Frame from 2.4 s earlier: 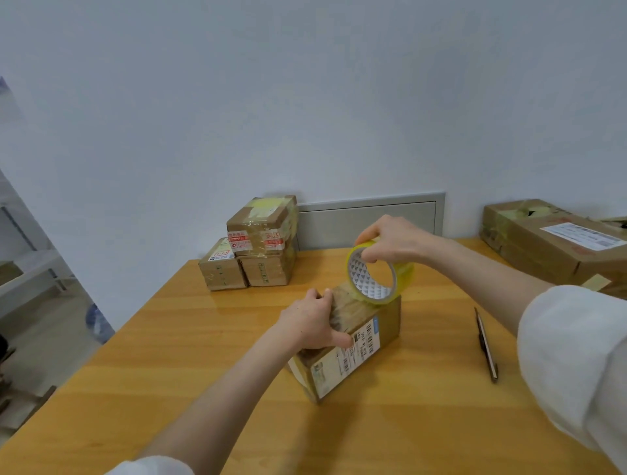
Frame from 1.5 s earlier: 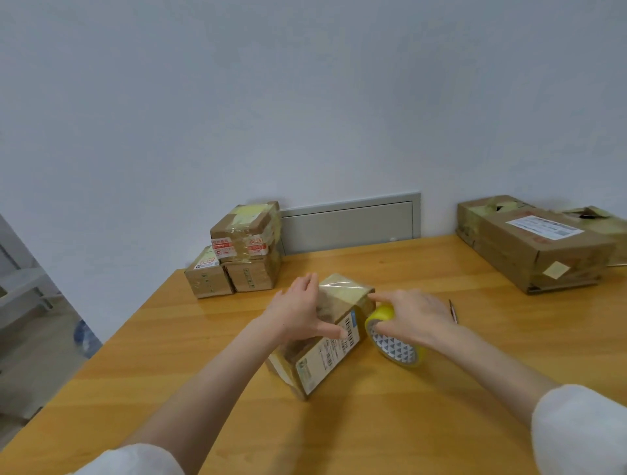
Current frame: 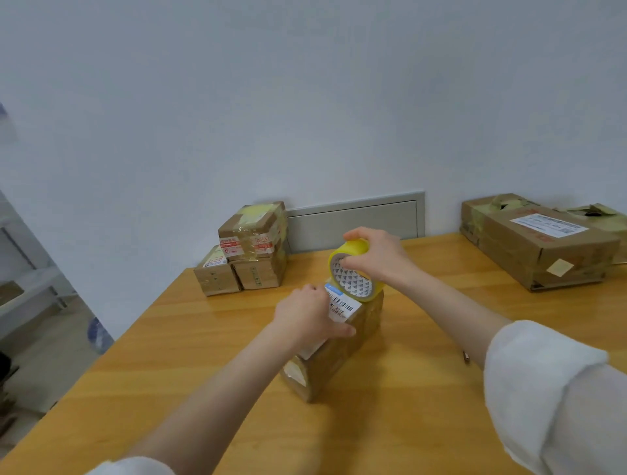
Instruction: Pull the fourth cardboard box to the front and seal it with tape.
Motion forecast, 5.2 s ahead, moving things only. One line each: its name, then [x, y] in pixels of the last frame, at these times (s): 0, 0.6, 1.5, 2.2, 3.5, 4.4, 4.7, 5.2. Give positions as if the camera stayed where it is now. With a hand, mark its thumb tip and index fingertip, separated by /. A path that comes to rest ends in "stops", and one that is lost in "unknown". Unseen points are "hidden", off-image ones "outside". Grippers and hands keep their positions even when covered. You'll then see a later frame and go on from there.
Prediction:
oblong cardboard box with shipping label: [331, 340] [330, 336] [326, 336] [325, 336] [322, 338] [323, 337] [319, 336] [325, 335]
yellow tape roll: [357, 271] [381, 283] [386, 327] [386, 328] [370, 287] [400, 351] [397, 349] [396, 347]
left hand: [352, 326]/[324, 298] [343, 316]/[323, 297] [359, 314]/[346, 254] [350, 317]/[338, 269] [336, 328]/[311, 290] [351, 327]/[335, 264] [355, 330]/[359, 278] [338, 329]/[326, 275]
right hand: [345, 260]/[342, 233] [361, 268]/[353, 252] [373, 311]/[365, 288] [375, 313]/[368, 289] [350, 272]/[345, 254] [372, 330]/[365, 300] stops

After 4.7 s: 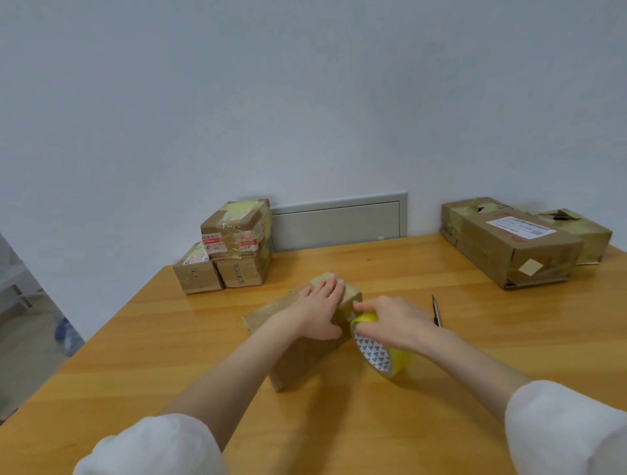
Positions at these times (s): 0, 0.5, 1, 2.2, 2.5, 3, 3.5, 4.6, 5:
oblong cardboard box with shipping label: [303, 333] [308, 332] [301, 309] [321, 326] [320, 326] [318, 326] [324, 329] [312, 325] [306, 325]
yellow tape roll: [379, 345] [378, 343] [351, 284] [385, 316] [391, 335] [383, 334] [384, 334] [339, 269] [366, 303]
left hand: [339, 327]/[343, 275] [322, 325]/[311, 272] [306, 296]/[296, 260] [329, 324]/[322, 281] [329, 324]/[321, 280] [354, 294]/[353, 269] [353, 311]/[357, 271] [328, 323]/[307, 279] [324, 323]/[305, 284]
right hand: [356, 324]/[348, 300] [356, 323]/[347, 298] [328, 265]/[338, 251] [365, 302]/[362, 280] [372, 322]/[363, 296] [364, 324]/[374, 296] [365, 317]/[379, 295] [330, 266]/[329, 234] [342, 285]/[339, 272]

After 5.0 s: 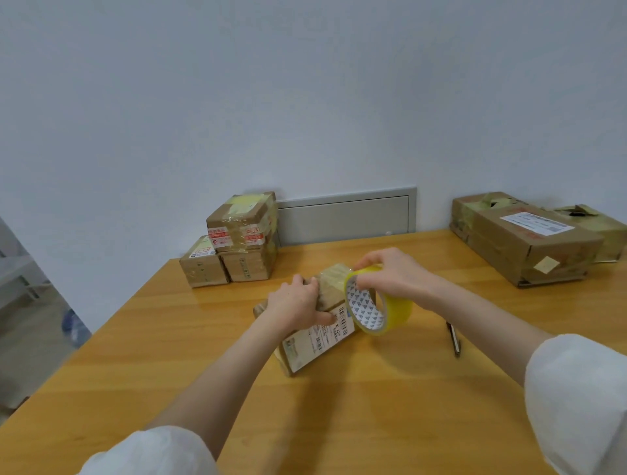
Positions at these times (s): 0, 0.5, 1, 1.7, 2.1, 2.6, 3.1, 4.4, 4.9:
yellow tape roll: [376, 300] [403, 332] [397, 329] [399, 328] [385, 288] [349, 266] [376, 309] [379, 328] [359, 275]
left hand: [333, 319]/[312, 279] [334, 319]/[315, 281] [358, 290]/[347, 260] [351, 307]/[349, 257] [311, 296]/[311, 289] [333, 322]/[314, 265] [328, 319]/[314, 279] [341, 313]/[349, 269] [317, 278]/[314, 264]
right hand: [352, 281]/[348, 267] [375, 315]/[367, 285] [371, 313]/[373, 293] [375, 311]/[380, 294] [358, 278]/[363, 249] [334, 264]/[339, 233] [353, 290]/[348, 275] [357, 316]/[357, 287] [348, 263]/[352, 235]

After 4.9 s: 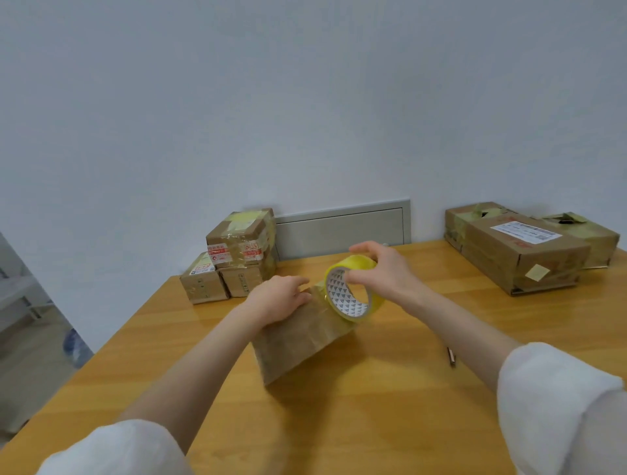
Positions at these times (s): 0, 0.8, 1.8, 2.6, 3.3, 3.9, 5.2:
oblong cardboard box with shipping label: [302, 331] [297, 333] [295, 340] [301, 344] [313, 334] [309, 339] [317, 335]
yellow tape roll: [354, 288] [361, 314] [387, 356] [388, 357] [381, 291] [346, 284] [386, 342]
left hand: [313, 291]/[311, 278] [319, 334]/[305, 276] [345, 338]/[336, 282] [322, 331]/[312, 289] [325, 298]/[322, 296] [330, 326]/[310, 269] [339, 319]/[351, 278]
right hand: [342, 276]/[346, 250] [337, 297]/[334, 281] [354, 336]/[347, 308] [352, 342]/[351, 302] [362, 273]/[373, 256] [335, 276]/[337, 249] [362, 303]/[376, 290]

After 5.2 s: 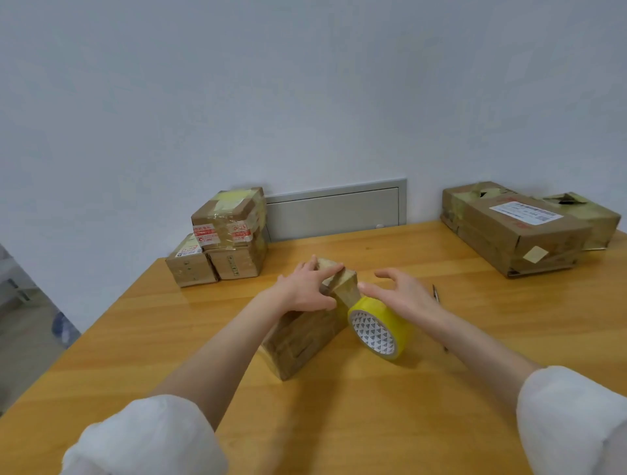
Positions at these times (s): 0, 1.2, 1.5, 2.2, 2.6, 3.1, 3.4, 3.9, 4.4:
oblong cardboard box with shipping label: [307, 321] [274, 346] stops
yellow tape roll: [379, 327] [397, 307] [397, 304] [386, 306] [386, 306] [387, 309] [400, 307] [394, 305] [391, 307]
slim metal utility knife: [439, 311] [439, 311] [439, 311] [436, 268] [366, 253] [304, 289] [303, 297] [305, 300] [333, 311]
left hand: [330, 302]/[343, 260] [306, 305]/[307, 266] [313, 307]/[310, 263] [365, 262]/[367, 255] [361, 237]/[371, 248] [309, 280]/[310, 299] [307, 290]/[303, 307] [309, 294]/[303, 306] [330, 309]/[330, 311]
right hand: [355, 287]/[369, 273] [357, 285]/[376, 273] [374, 262]/[381, 268] [426, 267]/[428, 279] [370, 263]/[366, 275] [346, 300]/[354, 288] [367, 297]/[363, 288] [365, 292]/[366, 287] [359, 282]/[366, 287]

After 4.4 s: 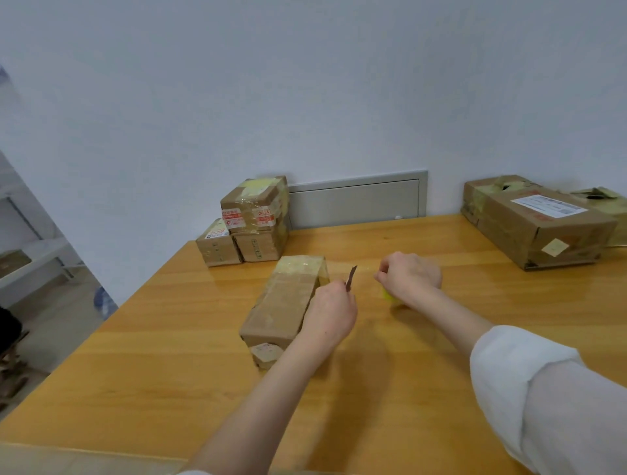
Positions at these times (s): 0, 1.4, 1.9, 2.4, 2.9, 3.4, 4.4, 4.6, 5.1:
yellow tape roll: [404, 291] [407, 292] [406, 294] [406, 293] [406, 292] [404, 292] [408, 294] [419, 289] [457, 280]
slim metal utility knife: [347, 286] [350, 290] [355, 292] [355, 290] [356, 295] [353, 299] [356, 286] [368, 287] [404, 314]
left hand: [345, 287]/[345, 290] [344, 293]/[350, 292] [344, 299]/[351, 304] [344, 299]/[348, 300] [346, 305]/[350, 307] [346, 301]/[346, 309] [348, 296]/[350, 305] [358, 301]/[363, 303] [443, 253]/[431, 240]
right hand: [374, 266]/[381, 271] [375, 268]/[380, 272] [379, 268]/[379, 273] [381, 270]/[378, 274] [381, 267]/[381, 272] [380, 267]/[381, 272] [388, 264]/[387, 270] [400, 249]/[402, 255] [447, 239]/[441, 248]

